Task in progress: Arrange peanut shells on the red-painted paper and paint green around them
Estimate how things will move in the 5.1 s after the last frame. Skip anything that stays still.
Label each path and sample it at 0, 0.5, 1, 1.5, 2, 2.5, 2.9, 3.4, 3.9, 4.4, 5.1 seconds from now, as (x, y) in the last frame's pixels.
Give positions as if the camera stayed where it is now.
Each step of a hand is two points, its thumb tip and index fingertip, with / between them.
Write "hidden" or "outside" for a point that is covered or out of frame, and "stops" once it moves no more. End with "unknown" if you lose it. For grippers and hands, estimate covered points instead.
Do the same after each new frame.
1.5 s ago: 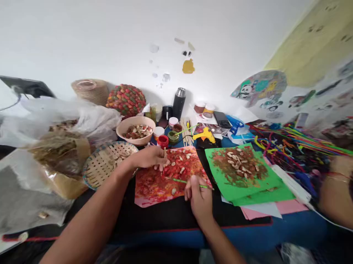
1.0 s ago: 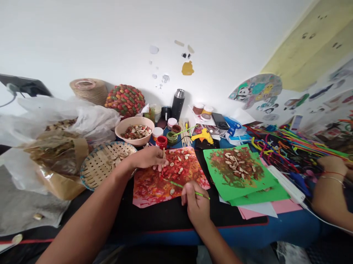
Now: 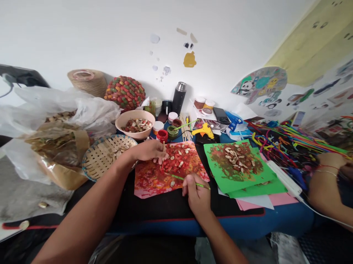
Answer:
green paintbrush: (187, 180) (190, 181) (188, 178) (186, 183) (187, 185) (189, 179) (191, 180) (184, 182) (183, 181) (180, 180) (187, 179)
right hand: (190, 176)/(185, 192) (194, 172)/(187, 189) (190, 171)/(183, 187) (188, 178)/(184, 196) (189, 180)/(184, 198) (190, 173)/(185, 190) (192, 173)/(184, 189) (186, 177)/(181, 195) (184, 175)/(179, 192) (181, 175)/(176, 190) (188, 172)/(183, 188)

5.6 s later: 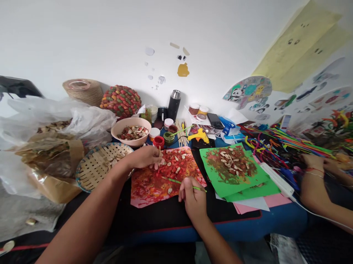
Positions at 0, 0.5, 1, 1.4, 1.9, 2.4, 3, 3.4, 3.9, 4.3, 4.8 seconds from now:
green paintbrush: (183, 184) (181, 185) (183, 183) (209, 190) (204, 191) (193, 187) (194, 187) (192, 189) (195, 193) (194, 193) (192, 191)
wooden brush with red tip: (159, 156) (159, 157) (159, 157) (159, 156) (170, 167) (167, 168) (166, 168) (166, 166) (167, 166) (168, 165) (164, 164)
left hand: (168, 163)/(156, 168) (168, 162)/(155, 167) (167, 162)/(155, 168) (169, 161)/(157, 167) (177, 177)/(168, 180) (174, 174)/(164, 177) (174, 173)/(163, 177) (174, 173)/(163, 178) (173, 173)/(163, 178) (175, 173)/(165, 177) (171, 172)/(162, 176)
right hand: (186, 178)/(181, 195) (183, 177)/(179, 195) (186, 176)/(182, 193) (210, 178)/(205, 196) (206, 180)/(201, 198) (199, 177)/(194, 194) (200, 178)/(194, 195) (198, 181)/(193, 199) (198, 182)/(192, 200) (197, 184)/(191, 203) (197, 183)/(191, 200)

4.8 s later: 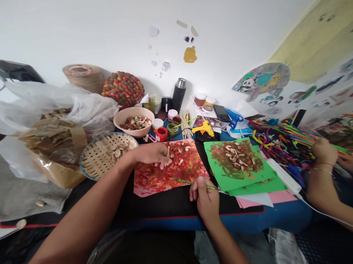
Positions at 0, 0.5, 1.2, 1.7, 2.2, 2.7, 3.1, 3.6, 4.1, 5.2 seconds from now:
green paintbrush: (195, 184) (199, 187) (201, 186) (199, 189) (199, 186) (193, 187) (207, 181) (211, 176) (200, 175) (207, 182)
wooden brush with red tip: (167, 155) (174, 156) (169, 152) (172, 156) (172, 156) (171, 155) (170, 152) (177, 149) (171, 149) (174, 151)
left hand: (174, 164)/(165, 167) (182, 164)/(174, 167) (176, 160)/(167, 164) (178, 164)/(169, 167) (178, 164)/(169, 167) (177, 164)/(168, 167) (178, 161)/(168, 166) (184, 154)/(177, 159) (178, 154)/(169, 160) (180, 157)/(172, 163)
right hand: (201, 176)/(194, 192) (202, 179)/(195, 195) (206, 178)/(199, 192) (200, 180)/(193, 197) (201, 179)/(194, 196) (196, 179)/(190, 198) (214, 174)/(205, 188) (213, 167)/(204, 182) (205, 169)/(197, 184) (213, 175)/(205, 190)

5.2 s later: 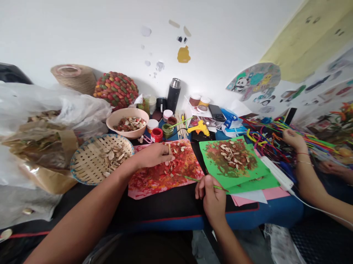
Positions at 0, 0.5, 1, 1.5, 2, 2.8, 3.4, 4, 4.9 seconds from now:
green paintbrush: (202, 182) (205, 185) (203, 184) (201, 182) (198, 181) (198, 183) (205, 158) (206, 158) (198, 154)
wooden brush with red tip: (169, 152) (173, 158) (174, 158) (170, 152) (170, 157) (170, 160) (158, 137) (157, 134) (151, 127)
left hand: (175, 158)/(167, 164) (178, 163)/(169, 170) (180, 165)/(171, 172) (178, 161)/(169, 167) (177, 165)/(167, 171) (177, 166)/(168, 171) (166, 136)/(160, 148) (165, 135)/(159, 147) (161, 127)/(155, 140)
right hand: (208, 175)/(201, 190) (212, 176)/(204, 191) (210, 176)/(202, 191) (205, 174)/(198, 189) (202, 173)/(194, 189) (205, 176)/(197, 192) (203, 152)/(198, 162) (204, 151)/(198, 163) (195, 148)/(192, 158)

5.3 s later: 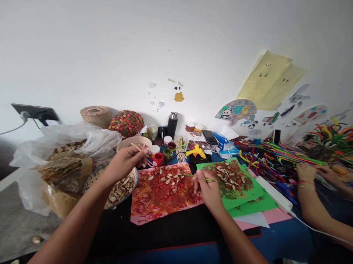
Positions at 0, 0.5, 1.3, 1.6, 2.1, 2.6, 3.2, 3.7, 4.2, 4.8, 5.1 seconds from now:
green paintbrush: (199, 177) (186, 166) (174, 158) (172, 159) (169, 162) stops
wooden brush with red tip: (141, 150) (132, 155) (134, 160) (132, 159) (135, 164) (138, 172) (144, 183) (141, 183) (125, 181) (118, 179) (116, 183)
left hand: (151, 149)/(146, 163) (136, 151)/(142, 157) (134, 155)/(142, 162) (135, 157)/(141, 160) (134, 164)/(139, 162) (132, 174)/(133, 175) (132, 193)/(138, 194) (137, 192)/(137, 190) (128, 192)/(130, 196) (114, 178)/(108, 183) (129, 196)/(117, 207)
right hand: (198, 169)/(194, 181) (183, 159)/(180, 170) (169, 151)/(168, 161) (166, 152)/(164, 159) (165, 162)/(166, 160) (179, 176)/(176, 176) (184, 193)/(178, 199) (183, 194)/(176, 201) stops

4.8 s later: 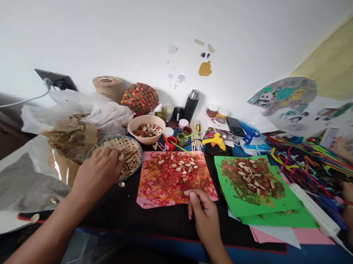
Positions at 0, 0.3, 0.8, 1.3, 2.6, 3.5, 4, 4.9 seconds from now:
red-painted pink paper: (175, 178) (175, 178) (175, 178) (175, 178) (177, 179) (162, 176) (161, 174) (164, 184)
left hand: (122, 157)/(117, 160) (137, 178)/(125, 186) (143, 176)/(137, 181) (141, 177)/(138, 182) (162, 160)/(165, 147) (143, 155)/(150, 144) (140, 156)/(147, 141) (143, 159)/(146, 154)
right hand: (192, 192)/(183, 196) (194, 191)/(185, 195) (194, 192)/(186, 198) (189, 196)/(182, 197) (183, 206)/(181, 211) (209, 184)/(206, 177) (209, 182)/(199, 177) (203, 187)/(197, 184)

